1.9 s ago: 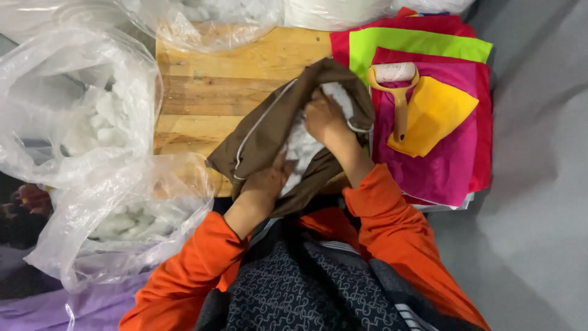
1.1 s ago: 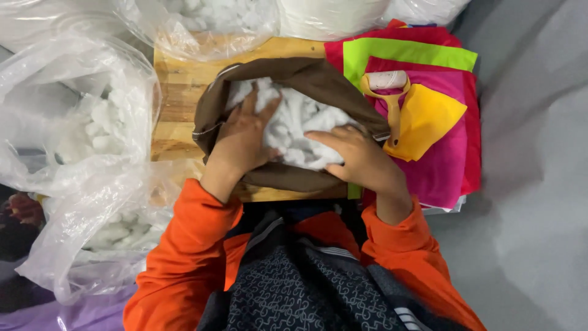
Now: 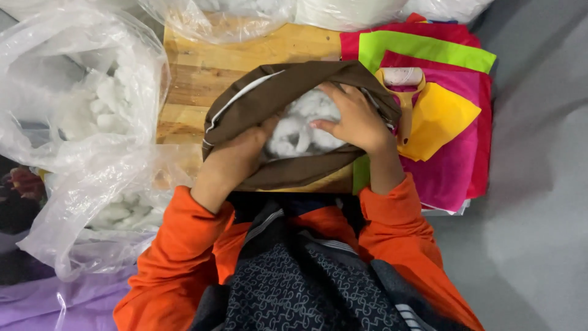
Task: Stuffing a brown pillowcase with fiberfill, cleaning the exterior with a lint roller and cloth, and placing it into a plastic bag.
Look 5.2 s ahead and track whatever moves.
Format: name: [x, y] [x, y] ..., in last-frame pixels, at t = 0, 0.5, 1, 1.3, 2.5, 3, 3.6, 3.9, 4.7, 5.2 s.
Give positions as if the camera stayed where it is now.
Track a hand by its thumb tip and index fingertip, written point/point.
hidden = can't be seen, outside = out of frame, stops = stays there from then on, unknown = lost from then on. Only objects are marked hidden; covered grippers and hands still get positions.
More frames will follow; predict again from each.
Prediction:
brown pillowcase: [299, 125] [290, 130] [300, 134] [291, 122] [298, 110] stops
clump of white fiberfill: hidden hidden hidden hidden hidden [123, 93] [64, 87] [32, 81] [290, 129] [295, 126]
left hand: [262, 145]/[280, 113] [276, 138]/[273, 86] [282, 178]/[286, 145] [272, 131]/[270, 92] [119, 122]/[108, 95] [139, 124]/[139, 116] [96, 110]/[63, 102] [103, 112]/[76, 97] [277, 148]/[281, 118] [298, 125]/[300, 109]
right hand: [314, 124]/[318, 87] [312, 165]/[298, 140] [331, 124]/[341, 101] [307, 137]/[318, 110] [115, 123]/[102, 114] [128, 133]/[118, 123] [64, 104]/[87, 64] [50, 111]/[42, 73] [332, 142]/[345, 111] [310, 133]/[324, 95]

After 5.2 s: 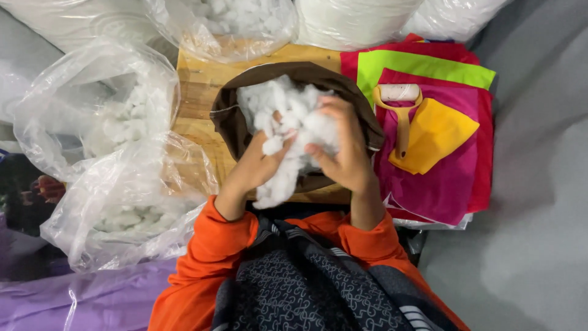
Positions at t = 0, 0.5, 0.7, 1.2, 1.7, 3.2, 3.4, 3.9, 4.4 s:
brown pillowcase: [296, 124] [296, 124] [296, 124] [296, 124] [296, 124] [296, 124] [296, 124] [296, 124] [304, 107]
clump of white fiberfill: [292, 138] [289, 122] [295, 128] [299, 129] [298, 121] [294, 114] [294, 104] [290, 108] [296, 92]
left hand: [296, 137]/[299, 121] [267, 99]/[248, 93] [279, 102]/[261, 83] [286, 121]/[288, 104] [270, 121]/[271, 101] [269, 122]/[282, 107] [271, 134]/[262, 71] [271, 129]/[274, 105] [310, 134]/[304, 79]
right hand: [305, 144]/[318, 109] [312, 156]/[328, 100] [304, 150]/[299, 117] [314, 147]/[311, 102] [338, 123]/[329, 111] [315, 119]/[313, 105] [326, 106]/[334, 78] [307, 127]/[308, 114] [292, 137]/[295, 86]

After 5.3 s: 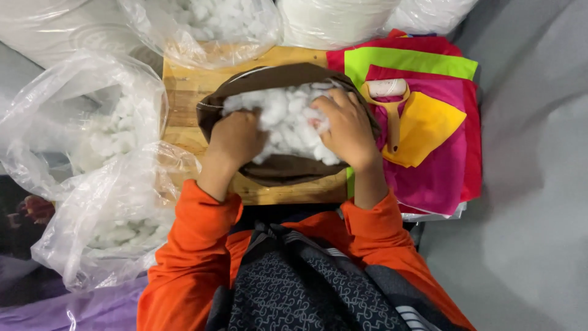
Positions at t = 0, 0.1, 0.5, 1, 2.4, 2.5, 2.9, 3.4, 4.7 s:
brown pillowcase: [288, 124] [288, 123] [287, 123] [282, 132] [302, 231] [295, 227] [270, 89] [272, 109] [270, 116]
left hand: [265, 131]/[254, 125] [278, 146]/[274, 112] [288, 139]/[294, 111] [219, 124]/[218, 123] [123, 210]/[108, 209] [116, 188]/[104, 177] [40, 139]/[58, 115] [249, 197]/[243, 187] [205, 190]/[202, 181]
right hand: [320, 125]/[314, 110] [312, 138]/[297, 105] [308, 125]/[301, 117] [372, 126]/[357, 130] [467, 230]/[497, 195] [442, 198]/[474, 172] [475, 81]/[494, 31] [350, 163]/[361, 153] [296, 178]/[297, 177]

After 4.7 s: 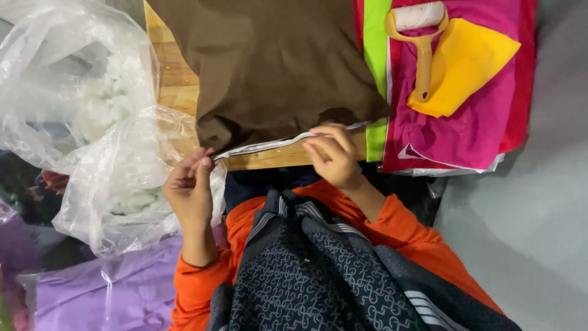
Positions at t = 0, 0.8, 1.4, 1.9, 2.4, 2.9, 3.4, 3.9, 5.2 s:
brown pillowcase: [271, 69] [261, 70] [262, 70] [289, 70] [291, 80] [270, 44] [259, 85] [271, 63] [277, 78]
left hand: [207, 160]/[203, 150] [346, 152]/[343, 144] [333, 159]/[333, 157] [214, 176]/[175, 149] [254, 46]/[191, 28] [206, 5]/outside [134, 53]/[90, 17] [268, 90]/[233, 79] [274, 48]/[273, 12]
right hand: [306, 142]/[308, 141] [344, 150]/[343, 139] [347, 152]/[345, 148] [397, 139]/[404, 110] [307, 47]/[304, 22] [348, 38]/outside outside [319, 75]/[338, 56] [288, 60]/[287, 17]

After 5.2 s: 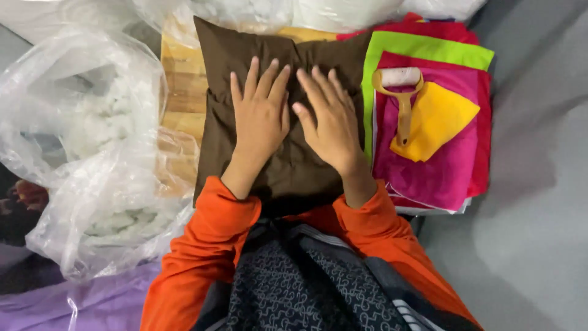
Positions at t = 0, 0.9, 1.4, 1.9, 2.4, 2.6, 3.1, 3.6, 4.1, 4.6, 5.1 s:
brown pillowcase: [285, 120] [287, 123] [287, 126] [288, 126] [289, 124] [287, 129] [287, 123] [286, 95] [291, 106] [288, 105] [294, 113]
left hand: [286, 95]/[289, 67] [275, 82]/[268, 56] [294, 127]/[281, 94] [285, 155]/[268, 120] [297, 134]/[292, 101] [285, 133]/[273, 104] [281, 90]/[262, 61] [212, 47]/[214, 31] [169, 182]/[193, 177] [284, 113]/[279, 86] [271, 121]/[247, 130]
right hand: [298, 105]/[301, 73] [311, 69]/[324, 44] [303, 108]/[313, 76] [299, 158]/[310, 122] [294, 123]/[305, 89] [287, 128]/[293, 97] [303, 83]/[313, 57] [357, 44]/[375, 16] [381, 191]/[373, 171] [281, 106]/[282, 81] [348, 106]/[328, 117]

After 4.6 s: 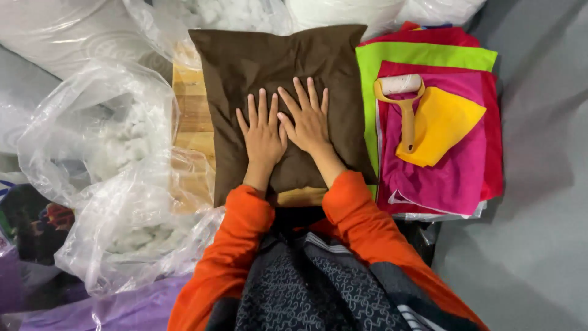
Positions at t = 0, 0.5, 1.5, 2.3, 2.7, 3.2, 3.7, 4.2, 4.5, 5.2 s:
brown pillowcase: [287, 112] [293, 119] [296, 136] [287, 135] [279, 127] [277, 118] [277, 122] [281, 133] [273, 132] [265, 120]
yellow-handled lint roller: [404, 103] [404, 103] [404, 103] [404, 103] [404, 103] [404, 103] [404, 103] [403, 109] [320, 120] [204, 72]
left hand: [282, 120]/[276, 94] [270, 129]/[249, 138] [190, 115]/[150, 95] [214, 142]/[173, 109] [283, 123]/[274, 98] [274, 96]/[256, 72] [282, 145]/[270, 117] [324, 198]/[321, 164] [234, 178]/[221, 157] [168, 166]/[165, 161]
right hand: [279, 113]/[279, 89] [345, 109]/[327, 121] [387, 87]/[379, 88] [372, 115]/[385, 102] [287, 127]/[283, 103] [287, 91]/[292, 67] [289, 136]/[294, 109] [400, 134]/[417, 111] [336, 143]/[340, 117] [221, 88]/[217, 68]

